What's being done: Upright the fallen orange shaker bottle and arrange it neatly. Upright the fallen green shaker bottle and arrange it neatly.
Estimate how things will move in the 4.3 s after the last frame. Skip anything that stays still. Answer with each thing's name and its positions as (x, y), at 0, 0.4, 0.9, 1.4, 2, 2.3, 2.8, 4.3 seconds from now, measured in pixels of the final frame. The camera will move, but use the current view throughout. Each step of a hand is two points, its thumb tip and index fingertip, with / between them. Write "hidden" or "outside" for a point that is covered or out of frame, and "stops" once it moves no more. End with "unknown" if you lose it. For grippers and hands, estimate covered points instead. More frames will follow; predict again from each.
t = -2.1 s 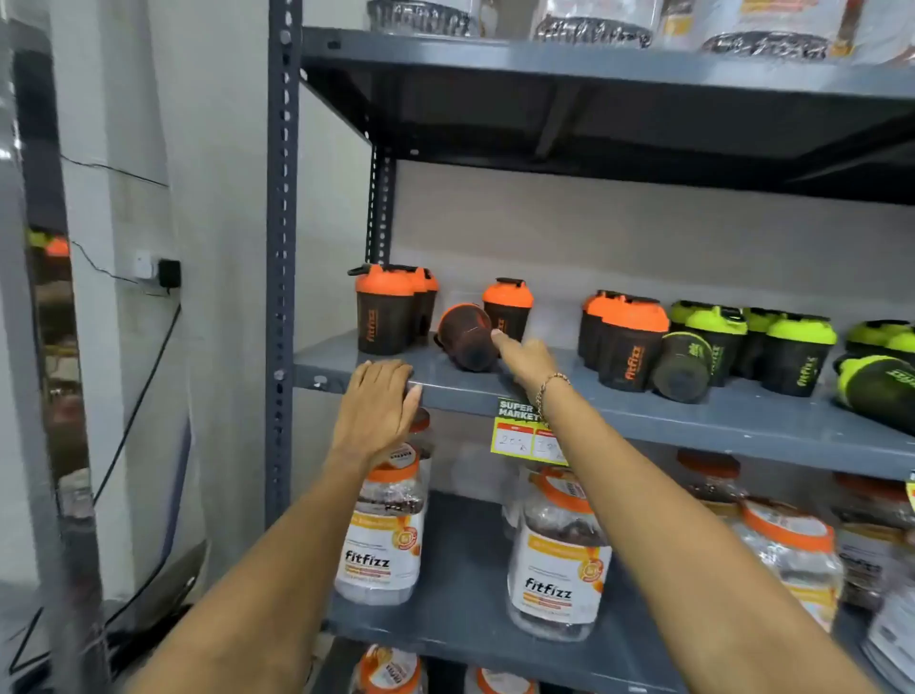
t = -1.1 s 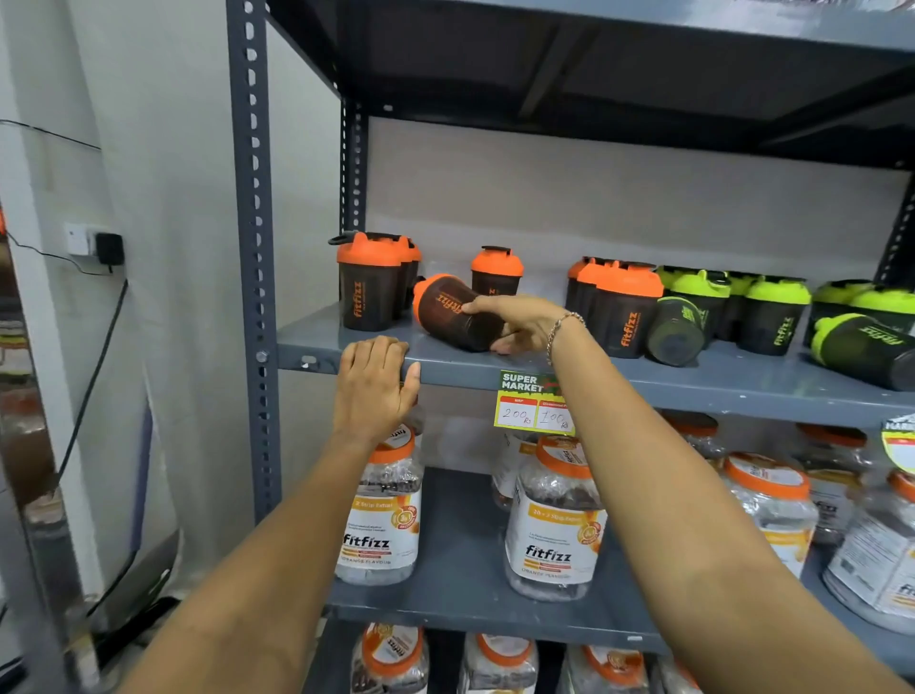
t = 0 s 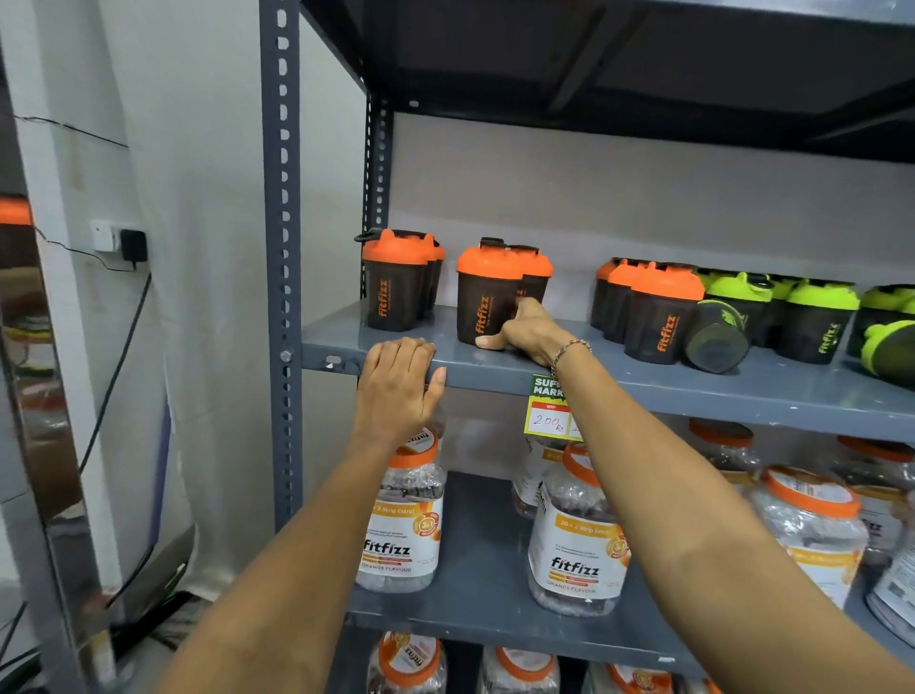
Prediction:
black shaker bottle with green lid: (715, 336) (715, 336) (715, 336) (715, 336) (724, 339) (742, 342) (760, 345) (743, 322)
left hand: (439, 367)/(427, 351) (438, 365)/(430, 352) (623, 386)/(616, 378) (699, 400)/(679, 386) (695, 401)/(670, 384) (697, 401)/(671, 386) (698, 402)/(674, 386) (698, 393)/(675, 386)
right hand: (476, 344)/(486, 315) (479, 346)/(492, 315) (727, 337)/(719, 322) (751, 323)/(744, 343) (742, 316)/(737, 343) (754, 309)/(749, 342) (751, 335)/(796, 341) (729, 373)/(728, 360)

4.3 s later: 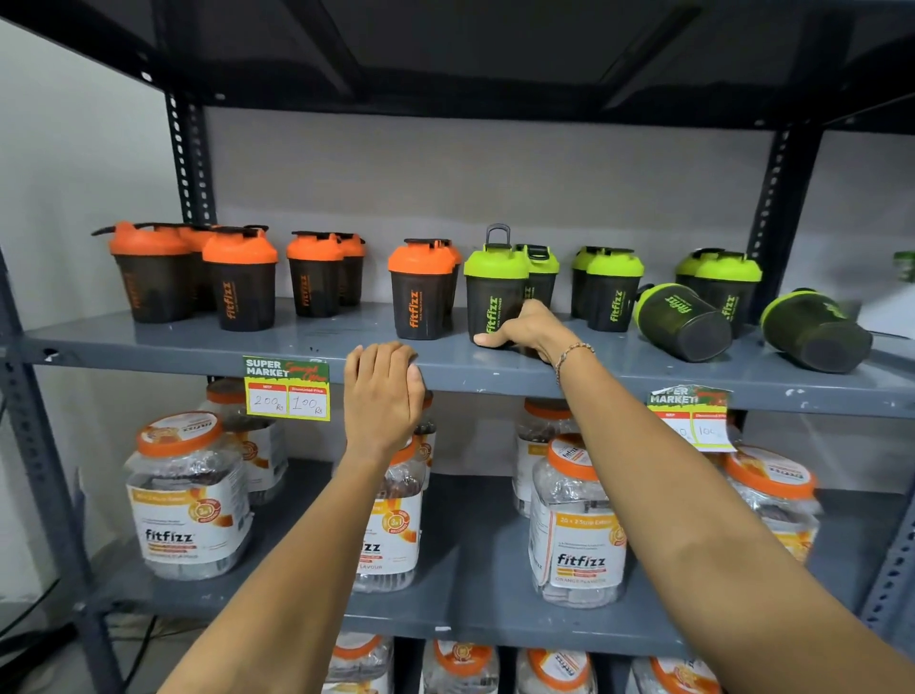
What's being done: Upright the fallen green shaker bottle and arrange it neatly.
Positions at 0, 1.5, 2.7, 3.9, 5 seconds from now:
black shaker bottle with green lid: (682, 322) (687, 315) (615, 299) (643, 301) (643, 301)
black shaker bottle with green lid: (815, 331) (815, 331) (815, 331) (812, 331) (751, 308)
left hand: (410, 364)/(407, 359) (590, 381)/(570, 369) (587, 381)/(572, 368) (675, 388)/(641, 373) (677, 388)/(646, 370)
right hand: (471, 344)/(494, 332) (701, 295)/(694, 311) (613, 335)/(634, 319) (803, 313)/(816, 334) (735, 357)/(741, 339)

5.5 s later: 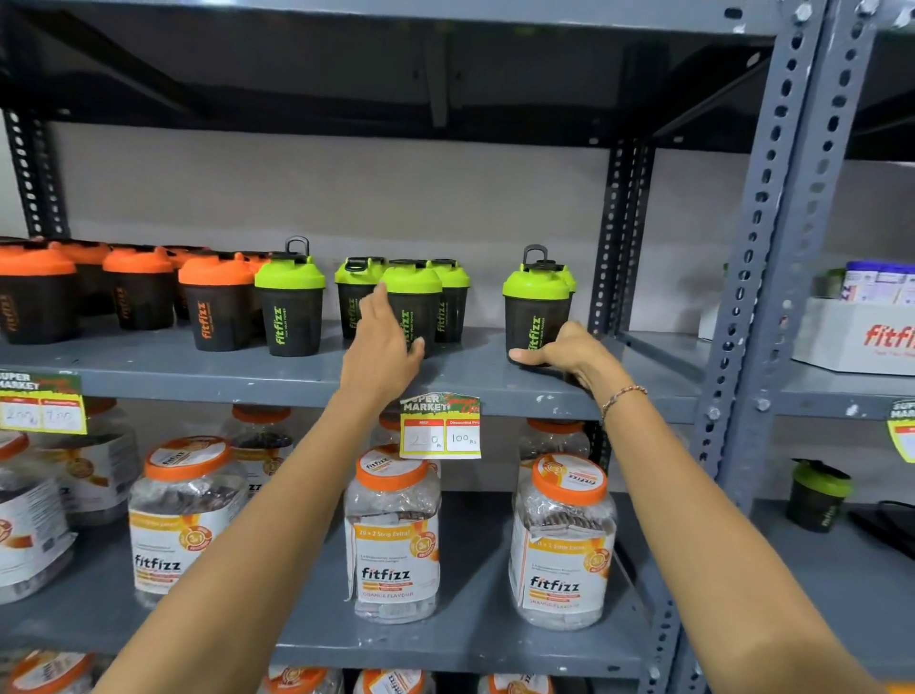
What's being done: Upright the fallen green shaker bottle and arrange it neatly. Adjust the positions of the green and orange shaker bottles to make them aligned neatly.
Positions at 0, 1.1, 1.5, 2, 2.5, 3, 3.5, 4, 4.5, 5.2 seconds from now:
black shaker bottle with green lid: (290, 305) (290, 305) (290, 305) (290, 305) (290, 305) (292, 303) (333, 303) stops
black shaker bottle with green lid: (412, 306) (440, 307) stops
black shaker bottle with green lid: (536, 315) (559, 312) stops
left hand: (423, 336)/(382, 285) (453, 353)/(414, 325) (451, 353)/(415, 325) (414, 344)/(385, 332) (223, 323)/(147, 290) (246, 335)/(197, 314) (249, 341)/(204, 318) (238, 338)/(202, 319) (240, 341)/(192, 317) (343, 348)/(306, 330)
right hand: (508, 357)/(534, 345) (533, 349)/(562, 345) (531, 350)/(563, 347) (526, 346)/(554, 330) (301, 332)/(342, 320) (258, 339)/(329, 314) (297, 346)/(365, 328) (304, 350)/(366, 330) (300, 348)/(366, 328) (406, 347)/(475, 328)

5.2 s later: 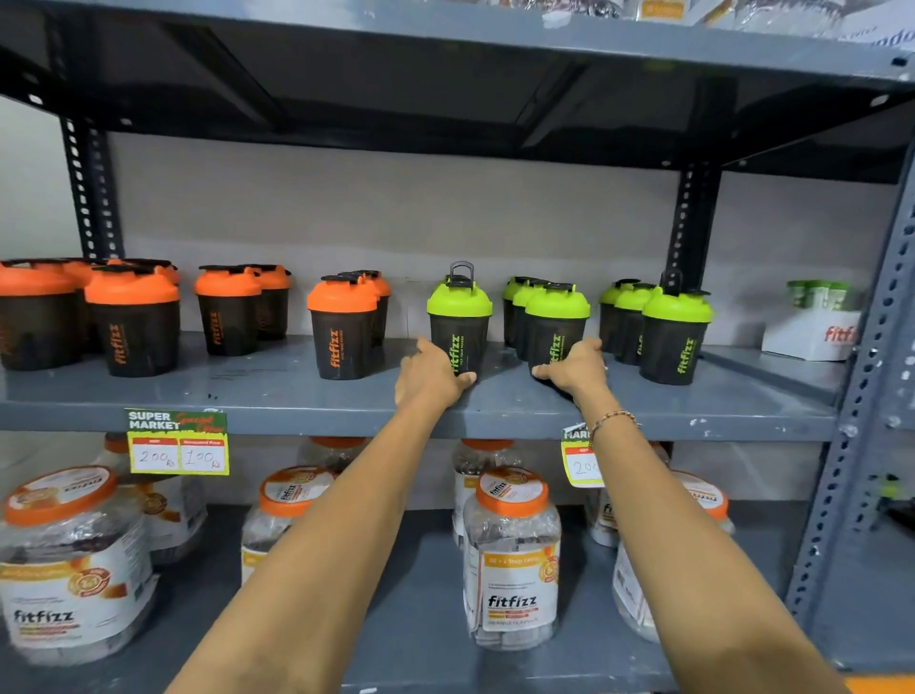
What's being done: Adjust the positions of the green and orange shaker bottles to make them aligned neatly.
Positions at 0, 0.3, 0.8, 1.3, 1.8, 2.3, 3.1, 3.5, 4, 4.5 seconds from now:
black shaker bottle with orange lid: (134, 322) (134, 322) (134, 322) (134, 322) (134, 322) (134, 322) (138, 317) (183, 321) (175, 319) (166, 322)
left hand: (473, 373)/(427, 355) (470, 373)/(427, 358) (468, 373)/(427, 359) (472, 372)/(428, 357) (322, 342)/(323, 347) (29, 356)/outside (48, 355)/outside (48, 358)/outside (49, 358)/outside (118, 362)/(98, 351)
right hand: (530, 370)/(592, 349) (533, 372)/(588, 354) (531, 369)/(586, 355) (526, 371)/(586, 357) (411, 360)/(399, 355) (121, 338)/(174, 343) (90, 361)/(178, 343) (148, 361)/(215, 347) (140, 360)/(213, 346) (307, 363)/(361, 351)

